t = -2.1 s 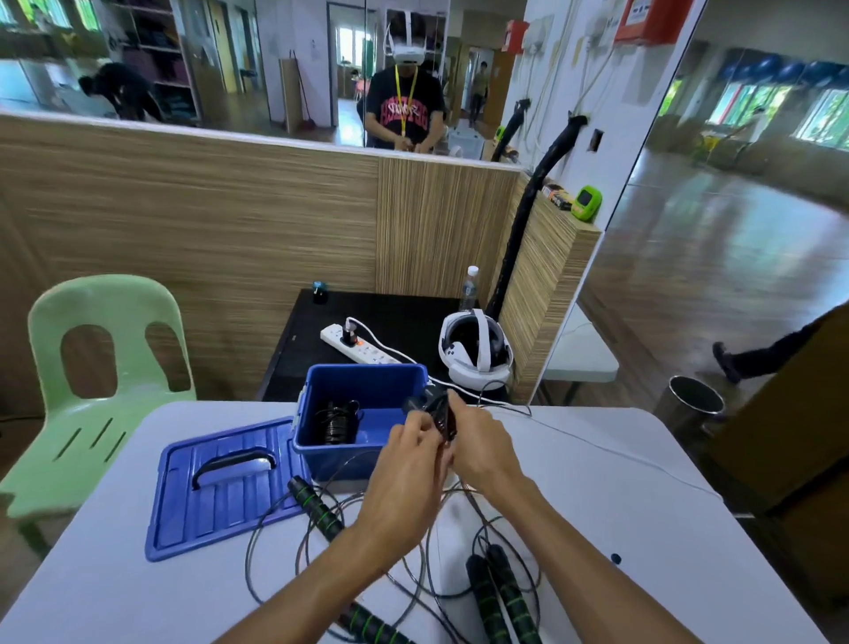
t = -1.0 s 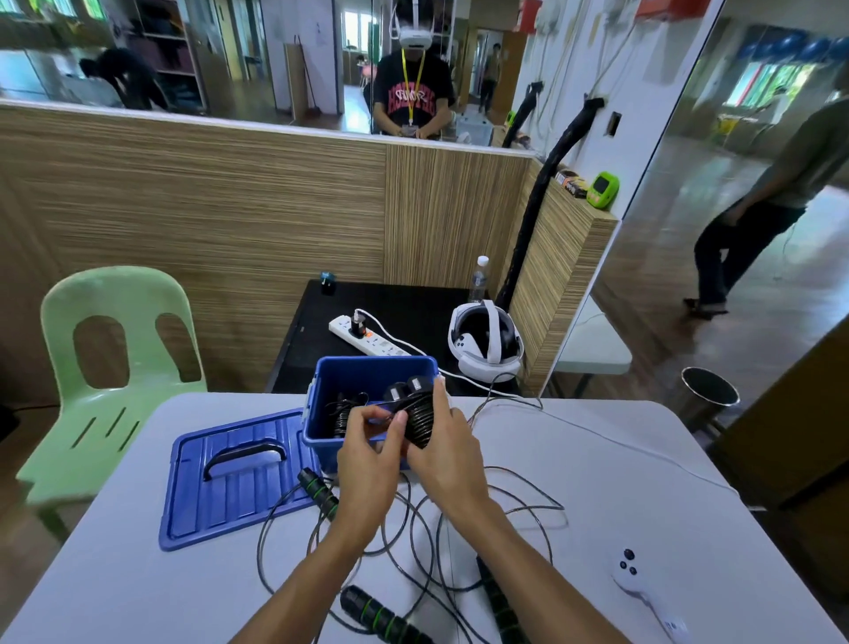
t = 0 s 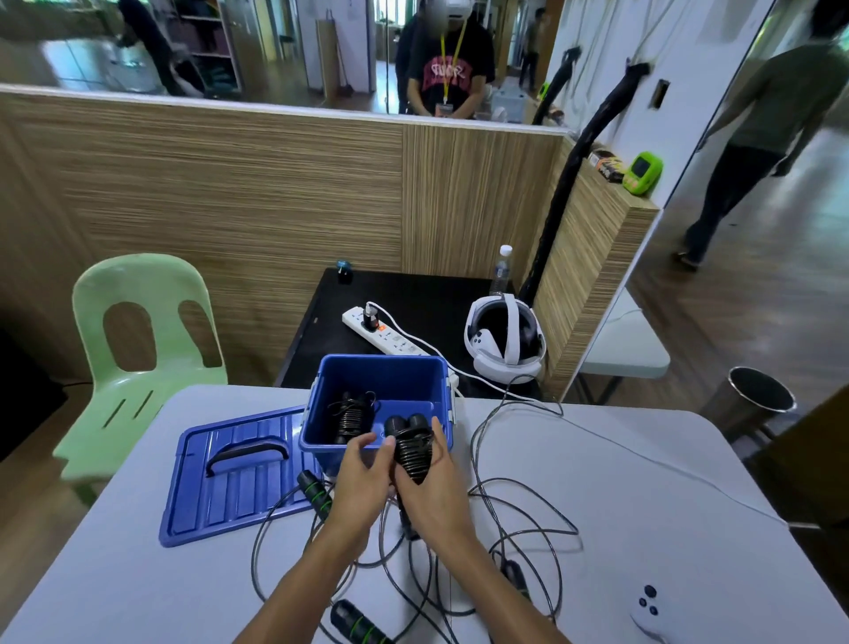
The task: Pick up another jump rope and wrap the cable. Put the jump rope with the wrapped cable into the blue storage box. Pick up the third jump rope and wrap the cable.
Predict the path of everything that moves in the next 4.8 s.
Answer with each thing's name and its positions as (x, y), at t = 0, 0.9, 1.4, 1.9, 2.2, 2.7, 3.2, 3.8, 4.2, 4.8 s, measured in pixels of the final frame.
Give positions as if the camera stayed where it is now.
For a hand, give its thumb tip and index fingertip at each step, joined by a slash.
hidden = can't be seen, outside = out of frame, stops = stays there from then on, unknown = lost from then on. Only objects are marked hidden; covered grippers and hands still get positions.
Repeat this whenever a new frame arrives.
black jump rope bundle with wrapped cable: (413, 453) (374, 395) (377, 407) (384, 416) (377, 413) (385, 417) stops
jump rope with green-striped black handles: (342, 558) (342, 558) (342, 558) (342, 558) (342, 558) (342, 558) (342, 558) (353, 569) (367, 565) (349, 561)
left hand: (392, 433)/(387, 428) (347, 375)/(339, 356) (346, 382)/(339, 361) (350, 385)/(339, 369) (351, 387)/(339, 374) (356, 431)/(353, 412) (348, 565)/(375, 539) (315, 532)/(341, 506) (320, 522)/(329, 500) (317, 567)/(322, 556)
right hand: (388, 457)/(426, 413) (353, 397)/(405, 367) (362, 410)/(403, 385) (373, 425)/(409, 404) (358, 426)/(396, 408) (371, 423)/(393, 395) (420, 559)/(432, 530) outside/(388, 622) outside/(398, 629) (335, 628)/(351, 589)

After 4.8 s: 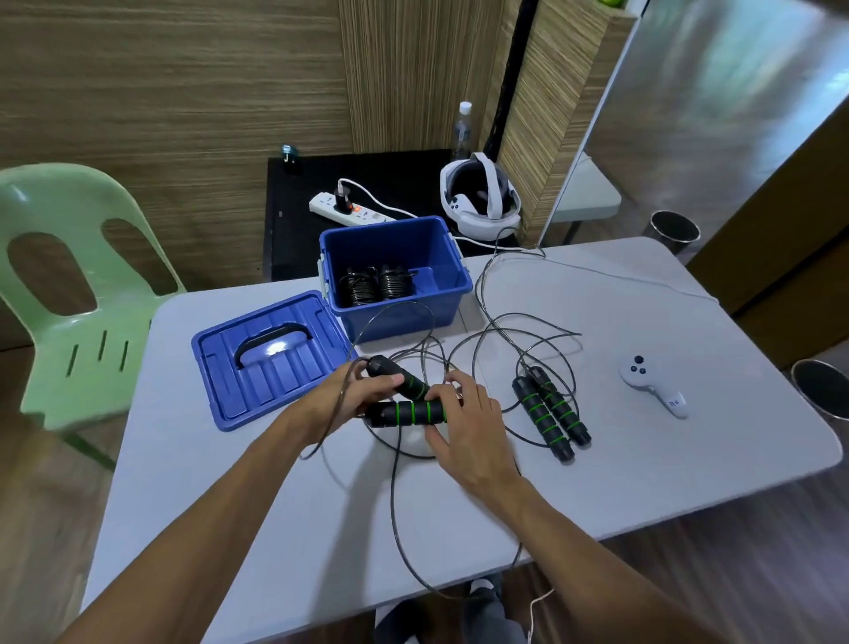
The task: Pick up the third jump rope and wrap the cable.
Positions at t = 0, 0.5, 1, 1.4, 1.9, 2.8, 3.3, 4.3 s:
jump rope with green-striped black handles: (402, 401) (411, 417) (422, 416) (434, 407) (442, 348) (447, 222) stops
left hand: (408, 381)/(402, 380) (410, 410)/(410, 400) (398, 452)/(409, 385) (401, 414)/(411, 389) (425, 365)/(420, 337) (440, 236)/(446, 202) (428, 251)/(425, 186) (417, 262)/(421, 218)
right hand: (428, 428)/(432, 399) (435, 437)/(437, 393) (441, 432)/(444, 398) (455, 431)/(456, 386) (467, 374)/(459, 330) (493, 234)/(488, 182) (481, 231)/(487, 187) (476, 235)/(481, 197)

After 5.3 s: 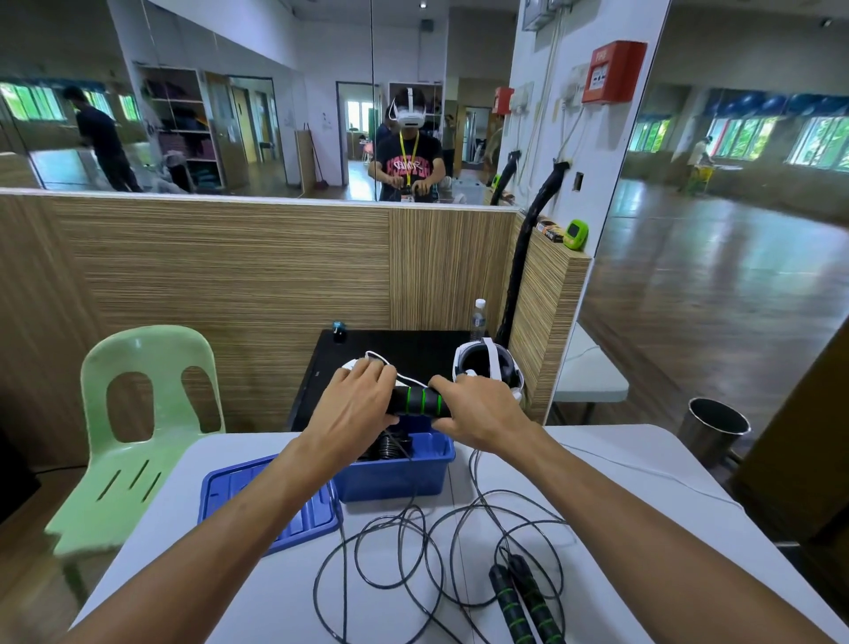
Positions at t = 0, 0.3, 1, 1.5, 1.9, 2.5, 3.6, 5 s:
jump rope with green-striped black handles: (415, 401) (410, 401) (411, 384) (426, 331) (418, 311) (414, 333) (419, 378) (420, 385)
left hand: (394, 426)/(391, 383) (392, 414)/(389, 392) (385, 395)/(397, 367) (350, 370)/(361, 382) (426, 367)/(424, 362) (445, 379)/(450, 408) (427, 390)/(437, 386) (438, 397)/(451, 413)
right hand: (431, 415)/(436, 386) (420, 416)/(420, 378) (427, 399)/(426, 366) (436, 350)/(446, 331) (401, 341)/(444, 328) (428, 363)/(428, 347) (440, 389)/(450, 378) (442, 400)/(450, 394)

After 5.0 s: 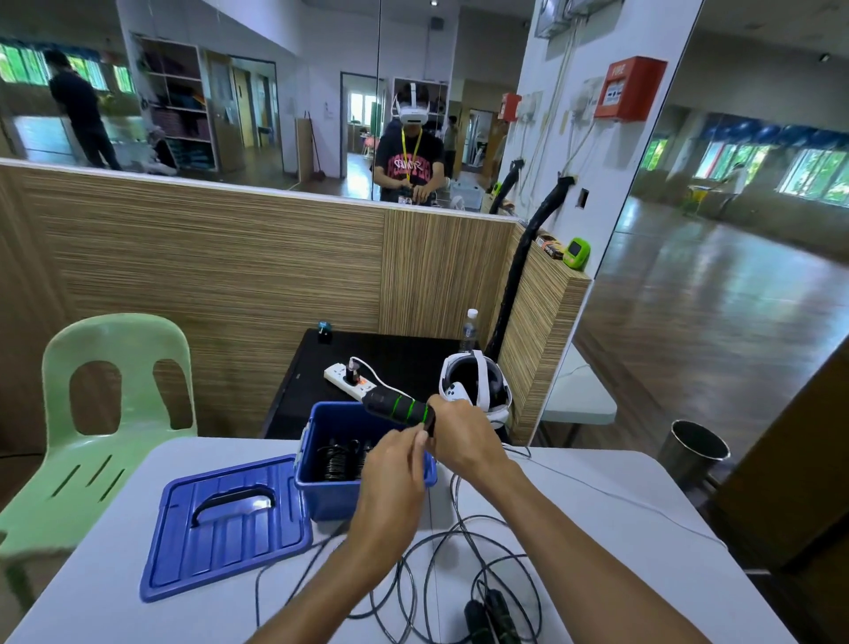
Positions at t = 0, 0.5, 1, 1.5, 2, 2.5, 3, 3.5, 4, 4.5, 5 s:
jump rope with green-striped black handles: (405, 410) (399, 407) (385, 442) (378, 475) (377, 480) (412, 454) (392, 394) (403, 396) (395, 393) (380, 453) (389, 491)
left hand: (423, 429)/(437, 447) (419, 441)/(428, 461) (383, 463)/(381, 475) (391, 433)/(377, 428) (386, 443)/(377, 443) (393, 444)/(414, 421) (408, 413)/(425, 447) (414, 420)/(420, 457) (397, 434)/(400, 471) (388, 472)/(385, 462) (428, 405)/(396, 427)
right hand: (427, 426)/(437, 419) (428, 420)/(431, 404) (403, 458)/(405, 434) (382, 501)/(401, 451) (396, 486)/(398, 434) (407, 452)/(413, 422) (423, 417)/(419, 383) (421, 409)/(431, 386) (412, 417)/(420, 390) (390, 483)/(389, 443) (403, 501)/(415, 462)

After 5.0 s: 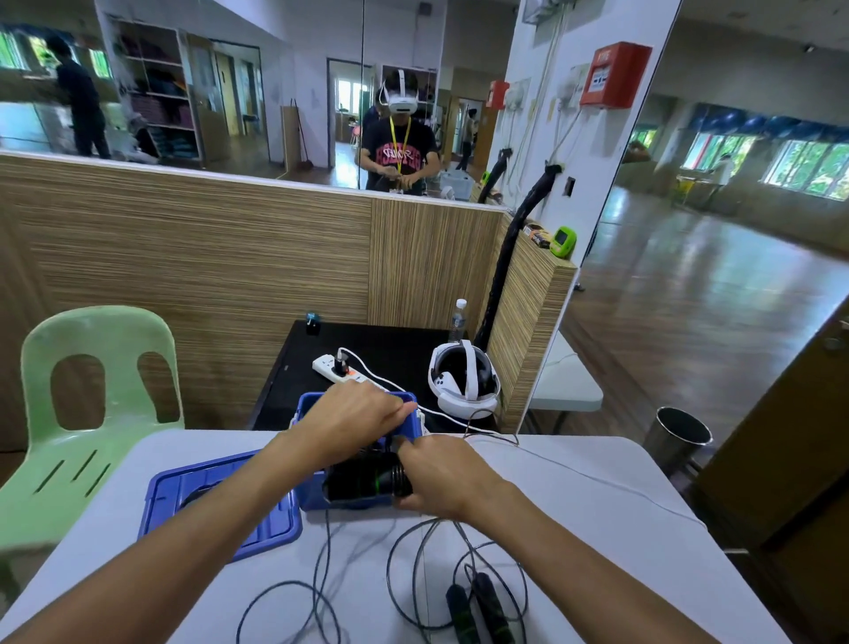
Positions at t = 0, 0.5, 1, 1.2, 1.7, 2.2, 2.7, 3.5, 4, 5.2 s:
jump rope with green-striped black handles: (375, 478) (388, 454) (389, 398) (391, 400) (392, 404) (384, 397) (361, 436) (383, 446) (395, 393) (387, 400)
left hand: (414, 393)/(382, 415) (396, 435)/(388, 435) (405, 418)/(414, 457) (406, 405)/(416, 445) (395, 417)/(403, 449) (390, 453)/(388, 486) (361, 469)/(367, 479) (376, 411)/(380, 408) (395, 430)/(391, 421) (368, 455)/(371, 486)
right hand: (390, 487)/(402, 449) (384, 461)/(394, 426) (404, 422)/(404, 375) (413, 438)/(411, 385) (405, 427)/(418, 387) (393, 426)/(401, 392) (358, 481)/(365, 426) (387, 456)/(392, 409) (398, 410)/(407, 360) (395, 425)/(399, 385)

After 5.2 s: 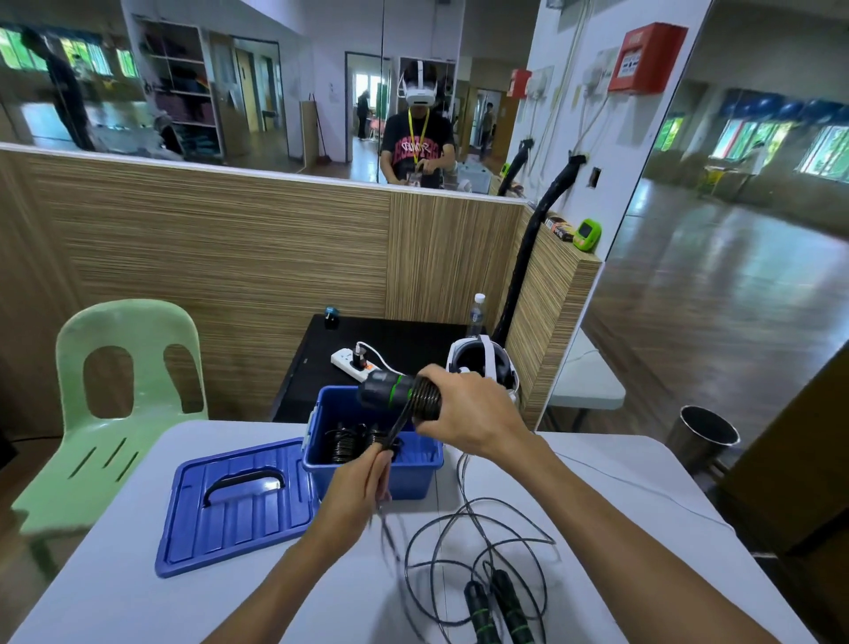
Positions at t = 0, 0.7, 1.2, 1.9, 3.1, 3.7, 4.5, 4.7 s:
jump rope with green-striped black handles: (406, 394) (387, 463) (401, 437) (417, 376) (420, 385) (411, 412) (387, 491) (390, 474)
left hand: (387, 449)/(390, 480) (386, 402)/(381, 398) (394, 393)/(395, 391) (405, 388)/(419, 419) (415, 395)/(435, 418) (408, 428)/(387, 473) (388, 449)/(368, 445) (394, 433)/(372, 435)
right hand: (414, 420)/(418, 380) (388, 488)/(391, 438) (393, 460)/(421, 418) (411, 392)/(425, 337) (414, 400)/(432, 353) (403, 439)/(409, 391) (383, 515)/(387, 462) (387, 501)/(407, 452)

